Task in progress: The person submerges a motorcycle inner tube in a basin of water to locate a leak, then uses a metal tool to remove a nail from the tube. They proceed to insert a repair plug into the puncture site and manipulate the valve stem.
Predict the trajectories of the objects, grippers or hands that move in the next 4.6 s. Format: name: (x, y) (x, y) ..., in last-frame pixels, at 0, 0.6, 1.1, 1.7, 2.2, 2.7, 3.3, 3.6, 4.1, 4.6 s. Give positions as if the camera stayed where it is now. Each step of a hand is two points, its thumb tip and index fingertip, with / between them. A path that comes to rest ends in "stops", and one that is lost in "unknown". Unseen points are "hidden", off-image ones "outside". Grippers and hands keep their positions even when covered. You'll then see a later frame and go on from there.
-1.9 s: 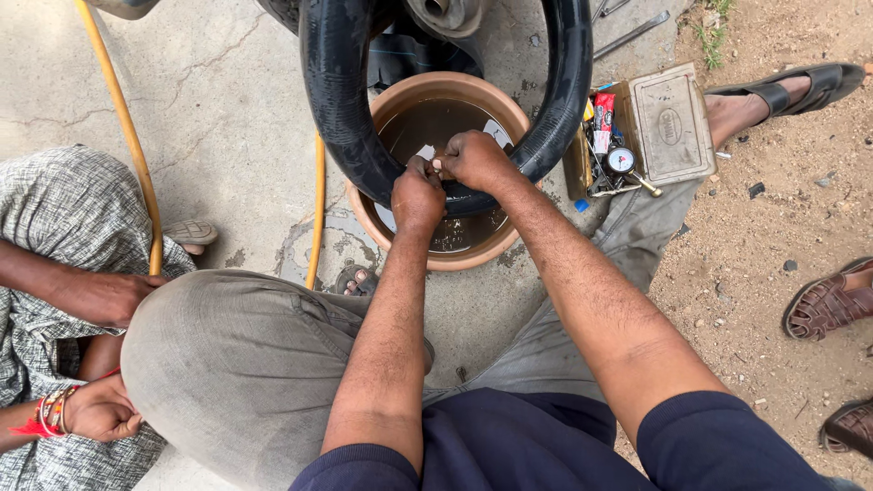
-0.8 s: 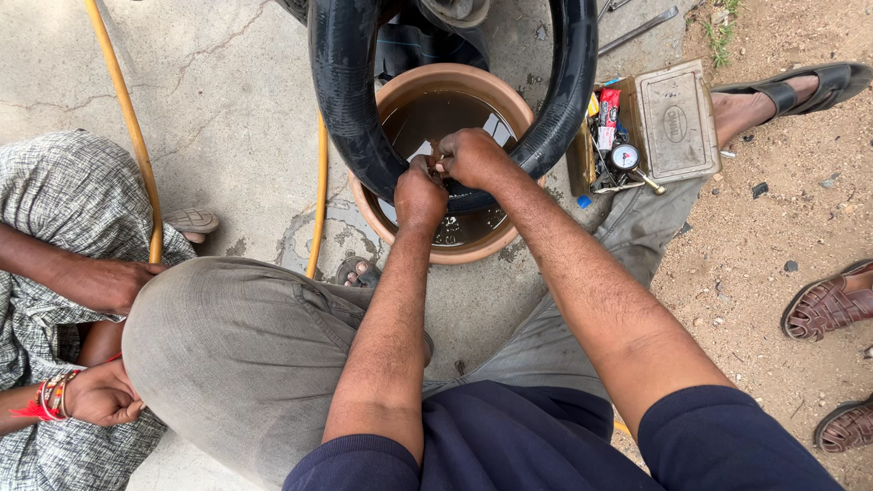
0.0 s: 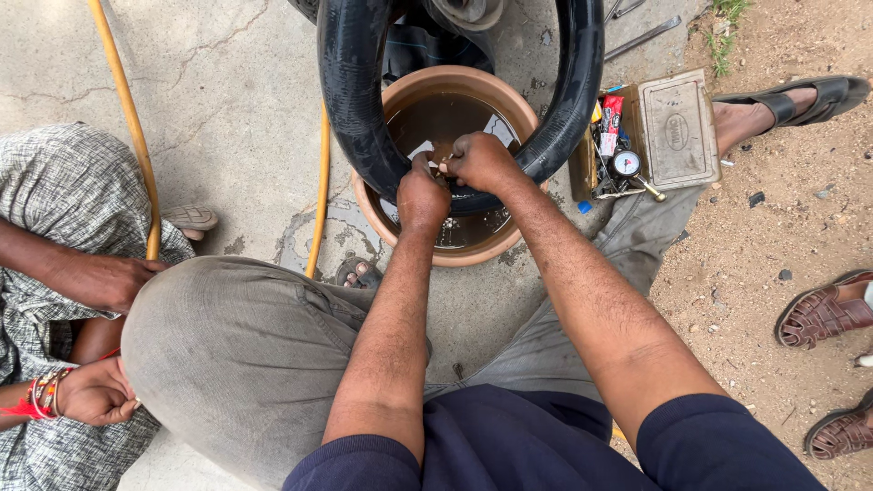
black rubber inner tube: (362, 130) (346, 115) (322, 91) (317, 92) (317, 86) (317, 80) (314, 81) (321, 82) (346, 109) (360, 112)
round dial pressure gauge: (626, 164) (626, 164) (630, 166) (678, 144) (669, 128) stops
small silver valve key: (436, 165) (493, 148) hidden hidden hidden hidden hidden hidden hidden hidden
thin bent metal wire: hidden hidden hidden hidden hidden hidden hidden (658, 160) (618, 131) (463, 144)
right hand: (444, 166)/(452, 166) (497, 150)/(492, 144) (654, 157)/(649, 154) (653, 151)/(691, 150) (629, 163)/(632, 159) (614, 169)/(614, 161) (620, 169)/(632, 168) (661, 161)/(676, 146) (636, 132)/(626, 125) (486, 109)/(481, 113)

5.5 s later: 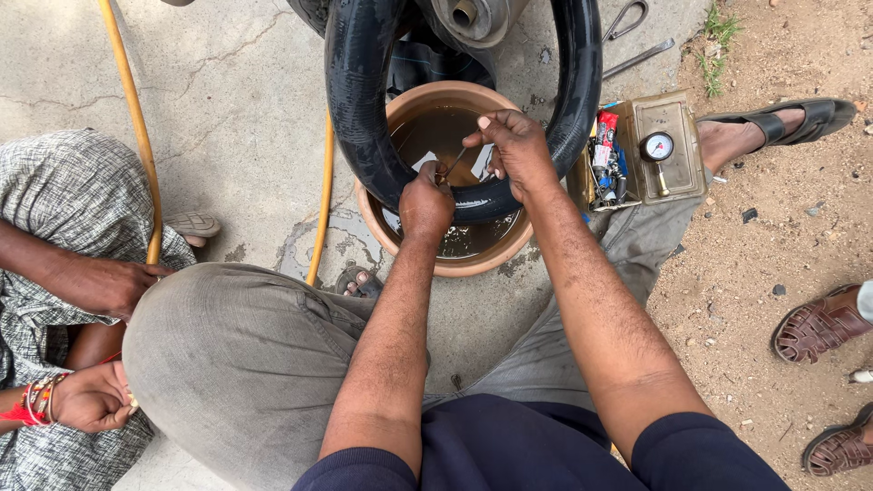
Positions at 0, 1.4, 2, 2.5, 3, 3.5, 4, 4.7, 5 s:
thin bent metal wire: (458, 157) (462, 149) (462, 150) (462, 144) (465, 150) (464, 145) stops
right hand: (484, 120)/(480, 126) (480, 116)/(470, 126) (473, 120)/(472, 105) (489, 120)/(475, 127) (482, 115)/(466, 119) (456, 139)/(466, 141) (463, 135)/(457, 134) (467, 131)/(465, 131) (463, 130)/(465, 130)

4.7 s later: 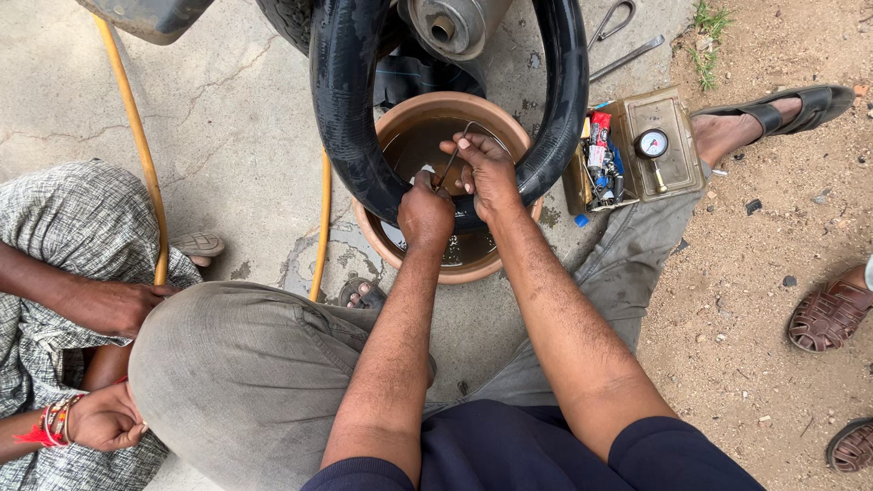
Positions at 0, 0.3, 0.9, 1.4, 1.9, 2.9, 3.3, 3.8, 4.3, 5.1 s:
black rubber inner tube: (352, 140) (350, 141) (344, 143) (354, 127) (385, 112) (377, 81) stops
small silver valve key: hidden hidden hidden hidden (625, 214) (747, 224) (730, 224) (723, 227) (717, 224) (716, 214)
thin bent metal wire: (456, 150) (455, 153) (481, 165) (612, 192) hidden hidden hidden hidden hidden hidden
left hand: (443, 192)/(434, 182) (442, 192)/(434, 181) (456, 188)/(453, 186) (483, 184)/(480, 183) (538, 172)/(531, 164) (655, 250)/(644, 225) (656, 272)/(650, 250) (648, 268)/(646, 246) (647, 270)/(639, 254) (659, 262)/(650, 250)
right hand: (460, 143)/(459, 142) (457, 142)/(459, 141) (503, 148)/(502, 146) (618, 186)/(620, 187) (640, 203)/(642, 192) (814, 233)/(827, 196) (799, 231)/(802, 192) (781, 228)/(794, 190) (771, 224)/(781, 190) (769, 217)/(775, 182)

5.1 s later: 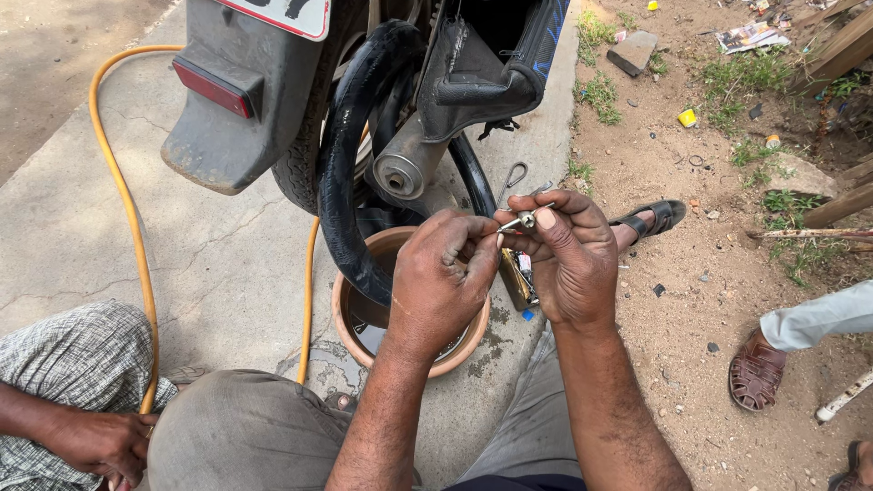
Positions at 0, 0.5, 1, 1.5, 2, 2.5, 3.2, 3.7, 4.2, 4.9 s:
small silver valve key: (525, 220) (505, 234) (469, 283) (475, 277) (469, 284) (392, 297) (391, 300) (399, 303) (400, 311) hidden
straight metal pick: hidden hidden hidden hidden hidden (427, 291) (419, 294) (421, 298) (424, 305) (430, 314)
left hand: (497, 239)/(492, 234) (445, 234)/(451, 245) (463, 278)/(468, 278) (468, 265)/(477, 270) (460, 265)/(472, 278) (380, 277)/(398, 293) (376, 278)/(399, 292) (387, 280)/(407, 294) (392, 297)/(413, 306) (400, 315)/(422, 319)
right hand: (547, 215)/(541, 198) (520, 244)/(524, 234) (470, 295)/(470, 291) (523, 296)/(525, 295) (533, 266)/(530, 261) (451, 318)/(437, 295) (447, 319)/(432, 297) (446, 321)/(434, 299) (448, 326)/(434, 309) (469, 327)/(445, 314)

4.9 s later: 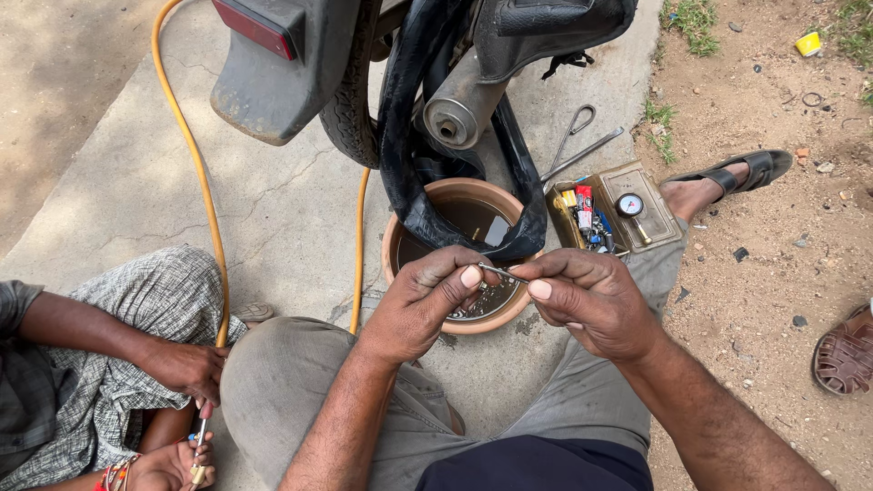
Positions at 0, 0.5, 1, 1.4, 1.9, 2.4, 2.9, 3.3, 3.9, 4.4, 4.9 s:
small silver valve key: hidden hidden hidden hidden hidden (466, 278) (453, 259) (451, 250) stops
straight metal pick: (502, 273) (500, 270) (526, 264) (511, 274) (510, 280) (512, 286) (498, 279) (498, 275) (494, 275) stops
left hand: (475, 273)/(494, 277) (475, 275)/(493, 271) (460, 261)/(479, 261) (480, 272)/(492, 266) (486, 283)/(494, 270) (479, 291)/(483, 269) (431, 251)/(461, 246) (433, 243)/(469, 244) (432, 243)/(462, 251) (429, 243)/(459, 245) (429, 244)/(458, 243)
right hand: (543, 288)/(518, 273) (538, 292)/(524, 270) (566, 279)/(552, 260) (554, 292)/(539, 269) (559, 299)/(538, 278) (554, 299)/(536, 283) (536, 301)/(524, 281) (524, 295)/(510, 275) (520, 296)/(506, 276) (509, 296)/(496, 272) (504, 300)/(494, 274)

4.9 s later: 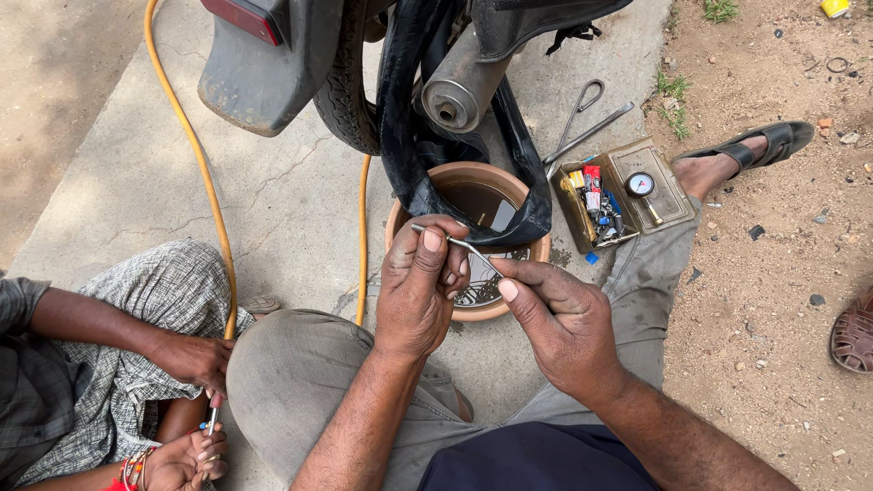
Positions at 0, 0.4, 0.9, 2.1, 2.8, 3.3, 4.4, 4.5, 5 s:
small silver valve key: (447, 239) (447, 238) (446, 238) (440, 242) (442, 242) (442, 242) (443, 243) (442, 243) (416, 227)
left hand: (428, 235)/(459, 233) (428, 234)/(458, 235) (428, 235)/(455, 234) (417, 233)/(457, 243) (422, 236)/(458, 249) (423, 235)/(458, 251) (424, 236)/(459, 253) (424, 236)/(458, 252) (387, 212)/(433, 227)
right hand: (508, 290)/(497, 264) (507, 293)/(496, 268) (505, 292)/(494, 266) (515, 296)/(499, 274) (514, 301)/(498, 276) (512, 293)/(497, 274) (511, 291)/(495, 272) (511, 291)/(495, 271) (542, 272)/(515, 238)

